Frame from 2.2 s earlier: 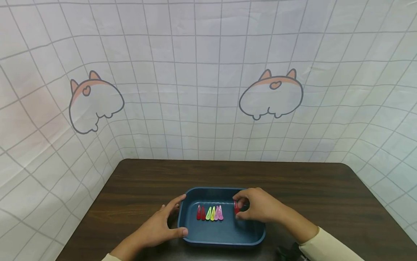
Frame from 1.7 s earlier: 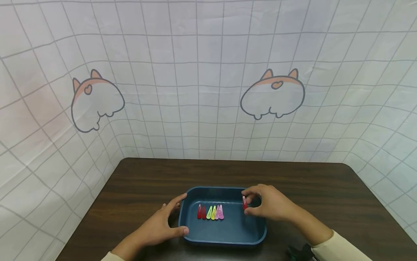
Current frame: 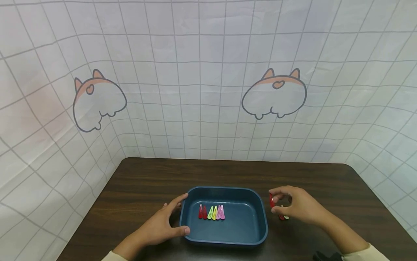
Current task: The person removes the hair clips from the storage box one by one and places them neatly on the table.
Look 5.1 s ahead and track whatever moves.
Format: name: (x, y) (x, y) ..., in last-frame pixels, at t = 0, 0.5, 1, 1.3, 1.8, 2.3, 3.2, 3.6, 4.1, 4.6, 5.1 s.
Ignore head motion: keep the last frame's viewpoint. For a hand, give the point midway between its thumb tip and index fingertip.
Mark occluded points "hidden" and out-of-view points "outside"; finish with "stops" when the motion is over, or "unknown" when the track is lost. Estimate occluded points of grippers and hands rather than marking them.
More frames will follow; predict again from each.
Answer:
red hair clip: (272, 202) (277, 202) (283, 203) (286, 205) (288, 209) (288, 211) (288, 215) stops
right hand: (267, 198) (272, 198) (278, 200) (281, 201) (283, 205) (284, 207) (283, 207) (277, 196) (261, 194) (246, 196) (237, 199)

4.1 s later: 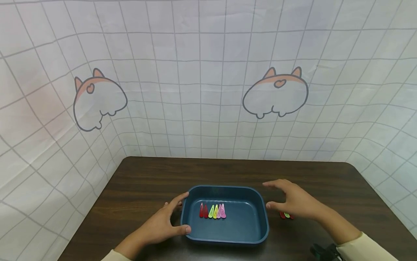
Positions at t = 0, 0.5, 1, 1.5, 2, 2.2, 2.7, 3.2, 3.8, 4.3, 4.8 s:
right hand: (262, 192) (247, 194) (238, 198) (231, 202) (225, 203) (224, 204) (221, 206) stops

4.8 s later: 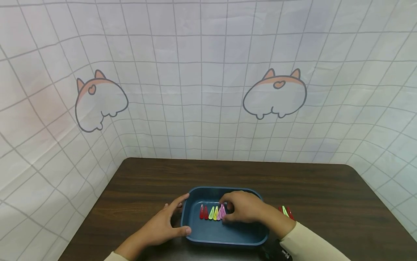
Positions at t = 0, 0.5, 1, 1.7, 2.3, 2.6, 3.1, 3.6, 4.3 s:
bright pink hair clip: (223, 211) (229, 207) (236, 202) (246, 203) (256, 203) (261, 203) (269, 204) (276, 206) (284, 208)
right hand: (220, 208) (226, 205) (233, 200) (242, 200) (252, 199) (257, 200) (264, 201) (271, 202) (279, 203)

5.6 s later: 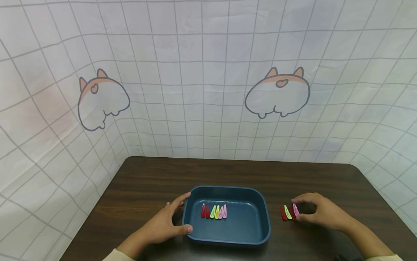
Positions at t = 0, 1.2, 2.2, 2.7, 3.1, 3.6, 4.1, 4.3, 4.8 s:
right hand: (290, 206) (289, 210) (273, 196) (262, 196) (253, 196) (247, 197) (243, 197) (240, 200) (232, 202)

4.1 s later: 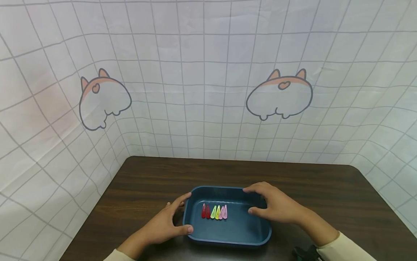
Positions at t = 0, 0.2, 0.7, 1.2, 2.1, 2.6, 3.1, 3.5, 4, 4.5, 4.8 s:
light pink hair clip: (225, 212) (225, 212) (225, 212) (225, 212) (225, 212) (225, 212) (224, 212) (225, 212) (227, 209) (231, 208) (235, 207)
right hand: (244, 197) (240, 199) (232, 202) (227, 203) (222, 209) (222, 210) (222, 210) (222, 211) (224, 206) (228, 205) (232, 204)

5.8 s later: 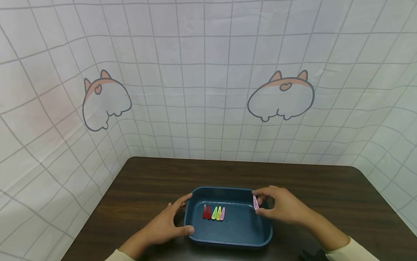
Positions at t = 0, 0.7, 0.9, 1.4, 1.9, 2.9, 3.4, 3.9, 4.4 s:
light pink hair clip: (255, 203) (267, 204) (269, 205) (277, 206) (284, 206) (296, 212) (301, 214) stops
right hand: (252, 200) (263, 201) (265, 202) (272, 203) (280, 203) (289, 207) (294, 210) stops

